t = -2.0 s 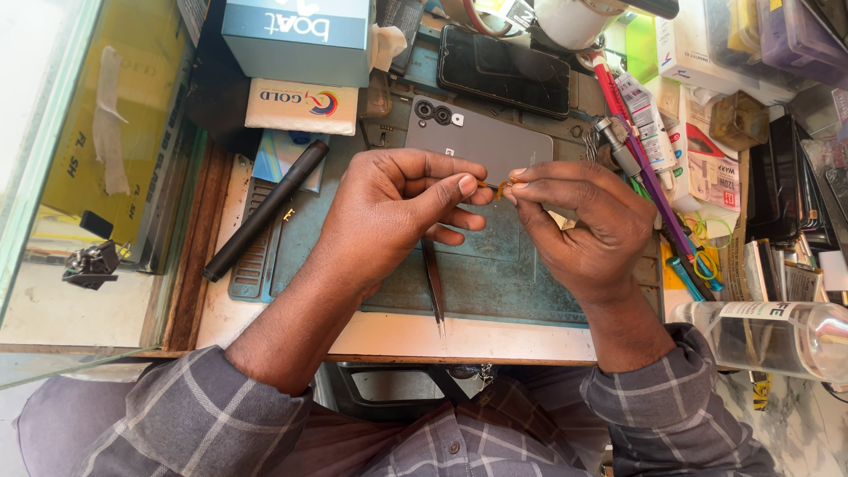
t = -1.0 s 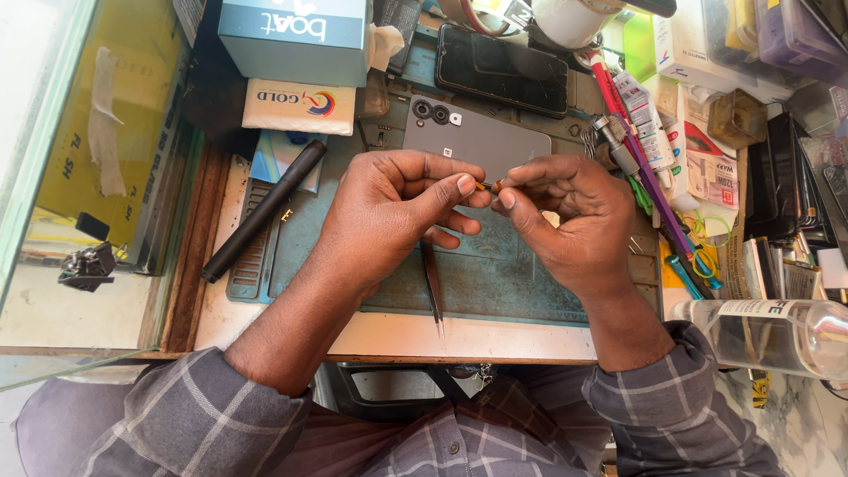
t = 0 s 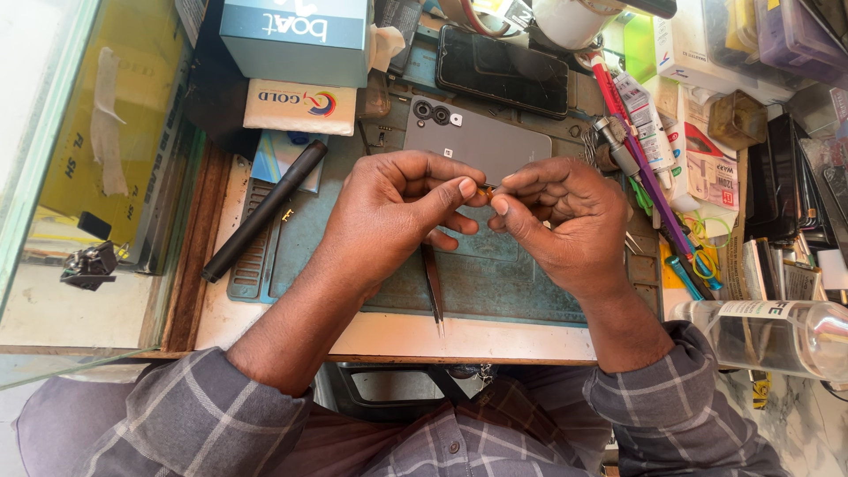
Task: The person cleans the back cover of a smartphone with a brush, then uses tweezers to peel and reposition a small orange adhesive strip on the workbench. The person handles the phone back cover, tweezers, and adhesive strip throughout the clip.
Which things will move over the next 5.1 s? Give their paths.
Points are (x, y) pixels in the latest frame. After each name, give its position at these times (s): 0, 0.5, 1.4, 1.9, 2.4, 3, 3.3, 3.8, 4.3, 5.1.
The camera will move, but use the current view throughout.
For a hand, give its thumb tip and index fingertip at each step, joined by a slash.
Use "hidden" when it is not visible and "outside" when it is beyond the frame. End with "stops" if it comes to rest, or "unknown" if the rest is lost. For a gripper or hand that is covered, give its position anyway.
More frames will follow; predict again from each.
small orange flex strip: (486, 191) (480, 196) (491, 201) (494, 208) (493, 209) (478, 207) (481, 206) (483, 209) (485, 216) (486, 219)
left hand: (469, 183)/(476, 178) (471, 190)/(476, 190) (482, 205)/(481, 199) (480, 200)/(476, 204) (482, 203)/(476, 203) (471, 201)/(472, 191) (471, 199)/(478, 188) (475, 204)/(479, 192) (479, 211)/(483, 200) (479, 211)/(485, 202)
right hand: (501, 202)/(512, 181) (491, 206)/(491, 190) (506, 203)/(504, 190) (529, 192)/(537, 183) (528, 187)/(518, 162) (519, 190)/(506, 181) (508, 197)/(492, 175) (504, 203)/(509, 154) stops

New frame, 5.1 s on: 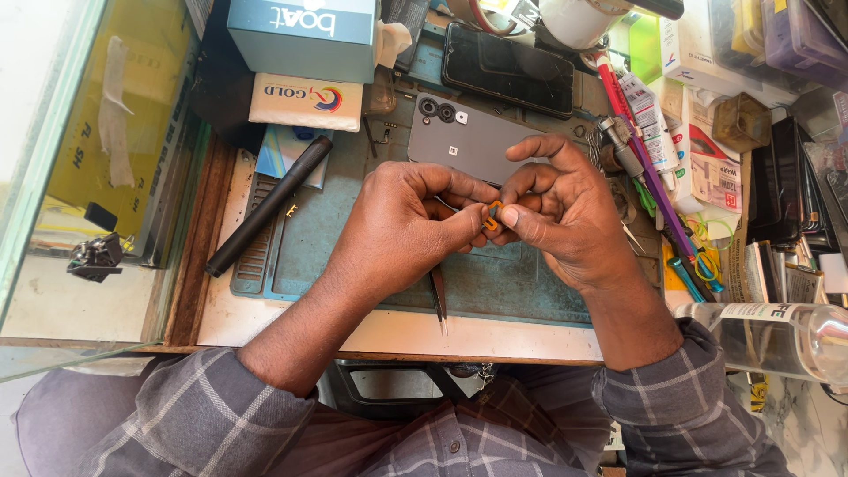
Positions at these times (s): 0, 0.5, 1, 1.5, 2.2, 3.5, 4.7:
small orange flex strip: (492, 219) (492, 219) (483, 204) stops
left hand: (485, 210)/(491, 202) (488, 212)/(490, 202) (471, 195)/(482, 182) (472, 195)/(479, 181) (470, 193)/(481, 180) (468, 196)/(471, 185) (469, 197)/(472, 183)
right hand: (509, 209)/(513, 153) (508, 207)/(514, 156) (516, 199)/(508, 187) (513, 208)/(508, 186) (509, 202)/(504, 180) (498, 209)/(498, 192) (497, 210)/(500, 195)

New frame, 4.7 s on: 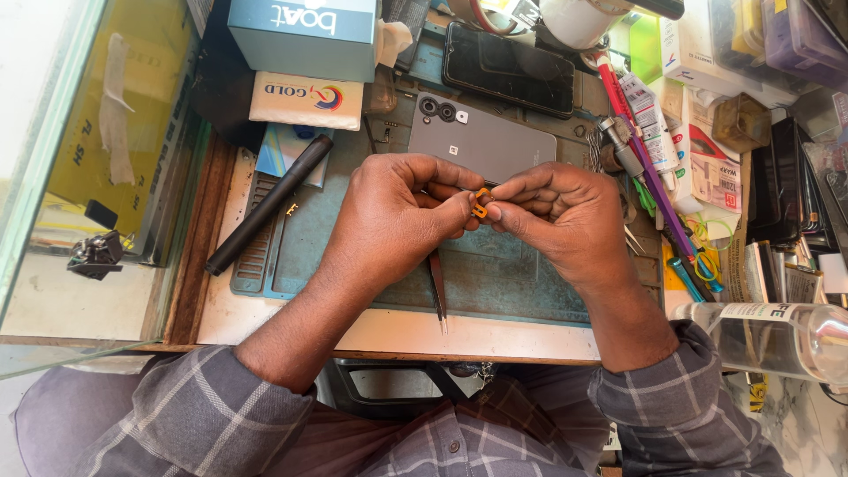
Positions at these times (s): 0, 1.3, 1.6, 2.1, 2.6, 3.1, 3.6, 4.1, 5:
small orange flex strip: (481, 204) (486, 197) (503, 187) (490, 188) (488, 192) (486, 200) stops
left hand: (471, 196)/(473, 182) (476, 194)/(480, 179) (488, 216)/(483, 206) (473, 182)/(473, 182) (470, 191)/(475, 187) (473, 194)/(476, 192) (473, 194)/(477, 191) (476, 195)/(477, 194) (466, 192)/(476, 187)
right hand: (499, 209)/(502, 194) (508, 198)/(514, 183) (516, 192)/(525, 175) (507, 204)/(513, 186) (506, 206)/(510, 187) (501, 207)/(503, 190) (499, 210)/(503, 191) (507, 200)/(508, 185) (504, 200)/(501, 182)

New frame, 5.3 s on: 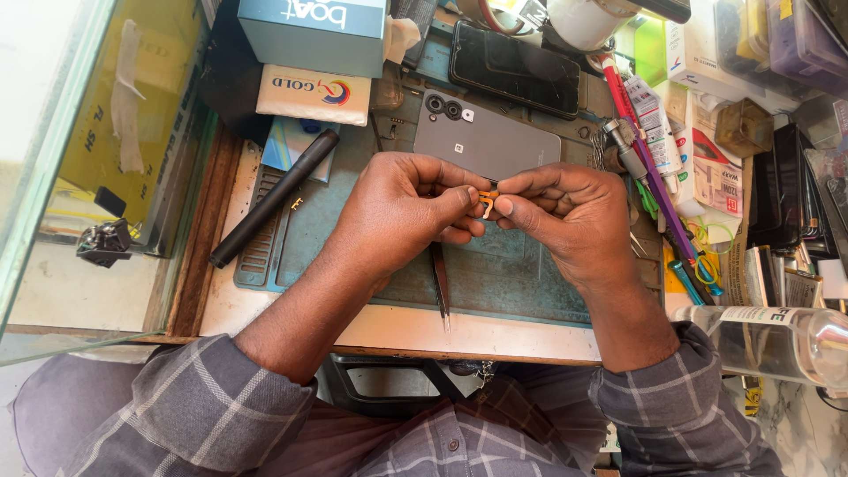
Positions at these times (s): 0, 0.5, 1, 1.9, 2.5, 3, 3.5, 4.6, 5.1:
small orange flex strip: (488, 200) (493, 196) (505, 190) (499, 185) stops
left hand: (473, 192)/(482, 189) (482, 191)/(490, 182) stops
right hand: (509, 202)/(507, 184) (512, 206)/(517, 189) (517, 204)/(524, 186) (513, 200)/(526, 170) stops

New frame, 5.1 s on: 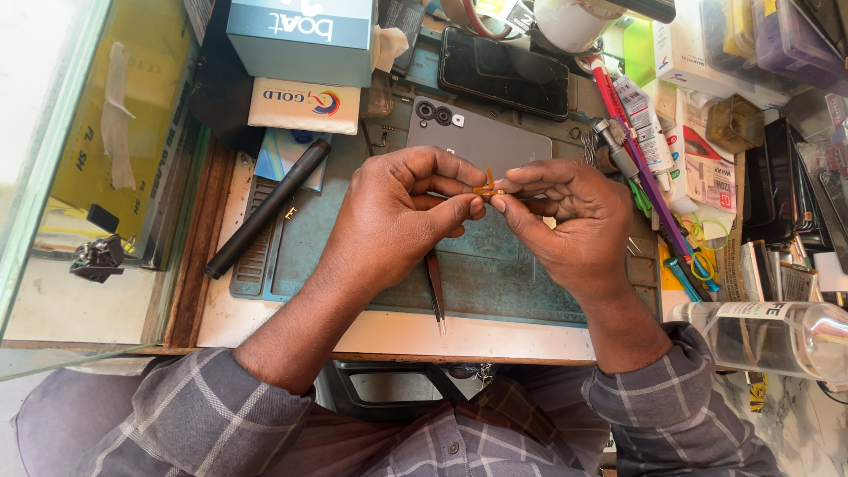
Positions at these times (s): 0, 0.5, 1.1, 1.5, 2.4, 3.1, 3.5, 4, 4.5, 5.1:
small orange flex strip: (488, 187) (487, 187) (485, 191) (481, 193) (439, 215) (439, 219) (432, 212) (428, 220) (428, 216) (433, 229)
black tweezers: (435, 281) (435, 281) (435, 281) (435, 281) (500, 202) (563, 115) (593, 150) stops
silver tweezers: hidden hidden hidden hidden hidden hidden (601, 210) (600, 214) (629, 184) (540, 199)
left hand: (476, 199)/(479, 182) (474, 201)/(477, 184) (479, 202)/(473, 189) (473, 198)/(468, 183) (432, 216)/(429, 204) (430, 216)/(424, 209) (425, 215)/(419, 209) (412, 211)/(408, 209) (412, 207)/(401, 199) (419, 224)/(399, 203)
right hand: (505, 201)/(517, 174) (501, 201)/(513, 173) (500, 203)/(508, 178) (493, 211)/(504, 191) (524, 223)/(526, 198) (572, 161)/(587, 112) (602, 170)/(614, 158) (594, 230)/(614, 221) (631, 182)/(632, 178) (496, 208)/(494, 197)

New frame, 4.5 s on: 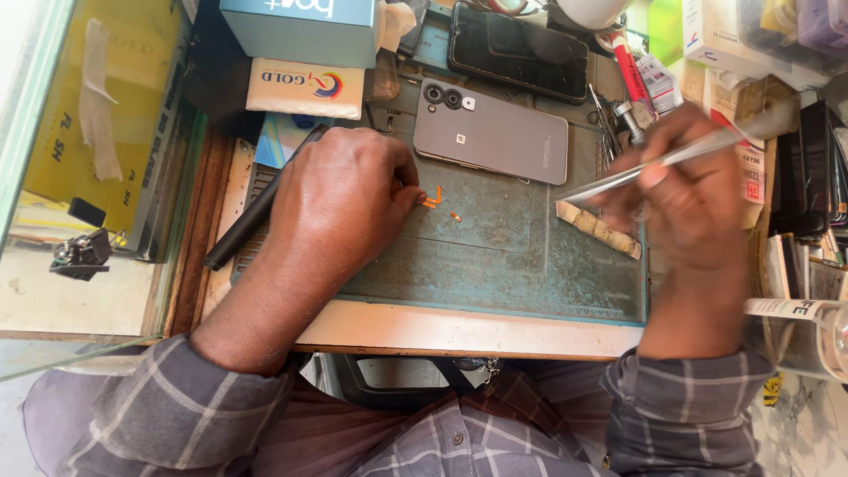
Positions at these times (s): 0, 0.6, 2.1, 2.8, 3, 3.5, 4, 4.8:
silver tweezers: (649, 166) (552, 182) (605, 156) stops
red utility knife: (632, 77) (632, 77) (632, 77) (632, 77) (632, 77) (632, 77) (632, 77) (787, 36)
left hand: (416, 190)/(404, 181) (423, 207)/(402, 185) (427, 211)/(411, 183) (426, 208)/(414, 177) (424, 206)/(411, 179) (429, 200)/(414, 172) (425, 201)/(408, 175) (422, 209)/(405, 181)
right hand: (652, 163)/(652, 159) (504, 191)/(502, 179) (687, 120)/(700, 127) (715, 119)/(722, 116) (686, 115)/(691, 106) (652, 110)/(668, 97) (648, 115)/(665, 87) (728, 81)/(769, 24)

